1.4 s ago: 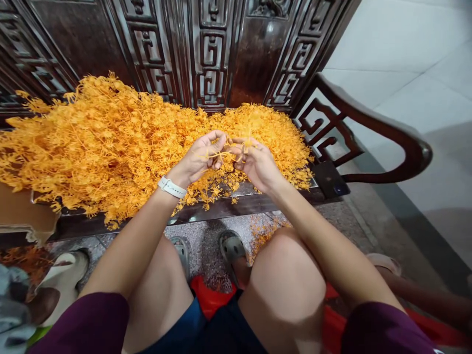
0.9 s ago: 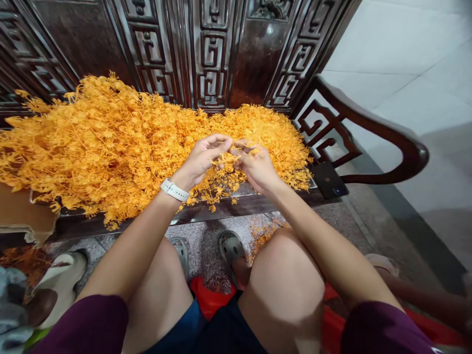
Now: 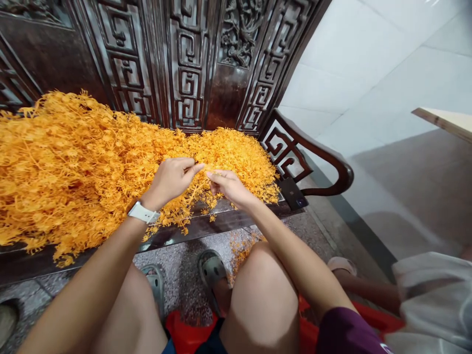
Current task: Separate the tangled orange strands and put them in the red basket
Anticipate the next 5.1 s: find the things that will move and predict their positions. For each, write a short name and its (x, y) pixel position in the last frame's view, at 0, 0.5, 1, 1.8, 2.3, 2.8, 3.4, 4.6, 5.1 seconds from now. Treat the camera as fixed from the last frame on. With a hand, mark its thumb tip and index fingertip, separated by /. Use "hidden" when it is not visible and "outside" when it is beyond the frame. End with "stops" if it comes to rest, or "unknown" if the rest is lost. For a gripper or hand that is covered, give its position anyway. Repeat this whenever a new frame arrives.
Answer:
orange plastic branched strand: (202, 175) (200, 173) (197, 172) (206, 174) (176, 164) (205, 177) (179, 187) (208, 162) (208, 179)
orange stem fragment: hidden hidden hidden hidden hidden hidden hidden (226, 168) (257, 128)
right hand: (204, 173)/(213, 182) (177, 239)/(193, 243) (214, 159)/(216, 156) (212, 176)/(211, 181) (229, 152)/(210, 163) (207, 163)/(208, 169) (187, 208)/(186, 217) (214, 157)/(214, 164) (254, 145)/(249, 152)

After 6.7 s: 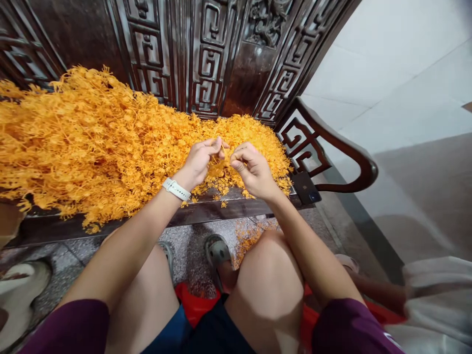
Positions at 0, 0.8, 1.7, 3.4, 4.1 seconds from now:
orange plastic branched strand: (223, 157) (205, 146) (185, 136) (188, 140) (219, 145)
left hand: (224, 139)/(228, 148) (210, 130)/(208, 142) (187, 112)/(186, 125) (188, 126)/(185, 127) (218, 140)/(214, 140)
right hand: (230, 159)/(233, 165) (244, 148)/(244, 147) (237, 166)/(225, 175) (246, 162)/(238, 167) (232, 147)/(230, 152)

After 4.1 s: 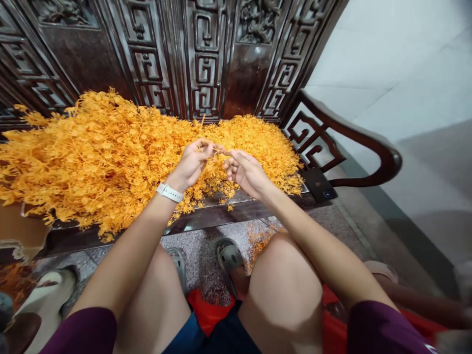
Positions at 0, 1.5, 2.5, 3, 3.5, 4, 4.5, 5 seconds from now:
orange plastic branched strand: (217, 150) (214, 152) (184, 143) (201, 149) (184, 144) (195, 147) (182, 144) (203, 153)
left hand: (216, 145)/(212, 146) (222, 151)/(212, 148) (195, 141)/(186, 140) (217, 152)/(205, 148) (193, 145)/(186, 144) (208, 148)/(197, 146) (192, 144)/(186, 143) (207, 141)/(203, 143)
right hand: (230, 151)/(229, 156) (240, 153)/(245, 146) (203, 305)/(205, 309) (237, 144)/(238, 153) (224, 175)/(226, 182) (241, 147)/(238, 150) (204, 279)/(201, 275) (224, 161)/(228, 152)

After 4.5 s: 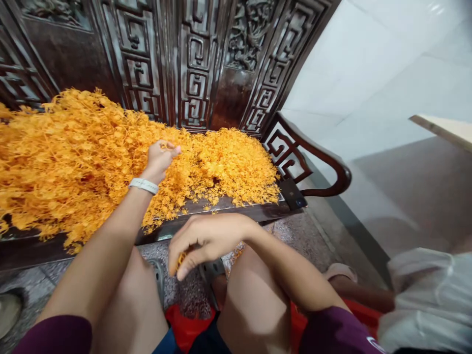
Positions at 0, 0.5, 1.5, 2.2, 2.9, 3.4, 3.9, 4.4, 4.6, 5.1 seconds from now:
orange plastic branched strand: (170, 148) (191, 158) (208, 163) (182, 154) (186, 159) (205, 161) (213, 161) (180, 163) (171, 154) (189, 163)
small orange floret: hidden hidden hidden hidden hidden hidden hidden (192, 227) (213, 227) hidden
left hand: (180, 148)/(173, 147) (194, 147)/(191, 149) (213, 165)/(210, 145) (182, 142)/(185, 138) (189, 152)/(187, 143) (214, 167)/(200, 141) (213, 169)/(208, 143) (192, 155)/(186, 141) (178, 147)/(174, 137) (196, 154)/(192, 146)
right hand: (188, 279)/(185, 275) (211, 167)/(215, 159) (218, 163)/(223, 153) (214, 178)/(207, 177) (231, 164)/(228, 165) (212, 167)/(212, 163) (212, 164)/(216, 163) (190, 225)/(193, 230) (213, 232)/(208, 232) (220, 175)/(220, 180)

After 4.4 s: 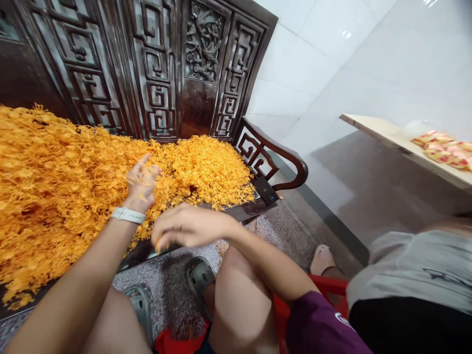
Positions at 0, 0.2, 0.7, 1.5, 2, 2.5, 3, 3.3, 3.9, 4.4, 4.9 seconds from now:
orange plastic branched strand: (147, 176) (136, 167) (157, 175) (164, 169) (176, 170) (167, 170) (135, 161) (129, 155) (165, 172) (134, 159) (157, 169)
small orange floret: (159, 244) (179, 240) hidden hidden hidden hidden hidden hidden hidden hidden hidden
small orange floret: hidden hidden hidden hidden hidden hidden (153, 217) (171, 253) hidden hidden hidden
left hand: (159, 166)/(152, 152) (143, 159)/(138, 150) (163, 164)/(158, 156) (169, 161)/(161, 151) (185, 171)/(175, 158) (180, 163)/(167, 153) (151, 154)/(136, 151) (141, 147)/(125, 149) (176, 171)/(164, 161) (148, 156)/(133, 154) (173, 168)/(160, 166)
right hand: (156, 242)/(162, 246) (178, 245)/(175, 246) (186, 184)/(188, 188) (181, 173)/(185, 172) (184, 170)/(191, 169) (174, 178)/(183, 172) (152, 213)/(156, 213) (175, 253)/(177, 250) (172, 176)/(181, 176) (169, 292)/(171, 292) (203, 164)/(205, 159)

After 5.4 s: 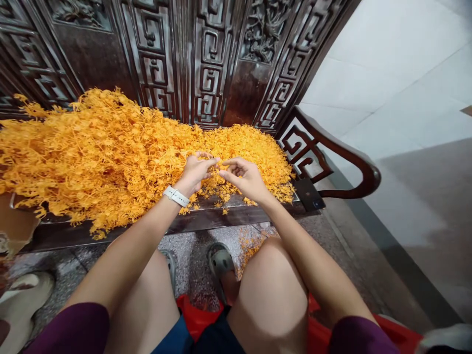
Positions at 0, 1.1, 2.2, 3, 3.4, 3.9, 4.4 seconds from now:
orange plastic branched strand: (212, 163) (204, 165) (223, 162) (181, 146) (205, 158) (181, 145) (215, 182)
left hand: (224, 158)/(211, 156) (219, 167)/(214, 161) (233, 171)/(237, 149) (181, 122)/(186, 130) (216, 146)/(212, 152) (196, 138)/(194, 144) (231, 180)/(208, 186)
right hand: (220, 173)/(221, 166) (217, 193)/(225, 192) (233, 158)/(237, 160) (214, 197)/(211, 201) (222, 160)/(224, 164) (214, 263)/(219, 272) (222, 159)/(214, 174)

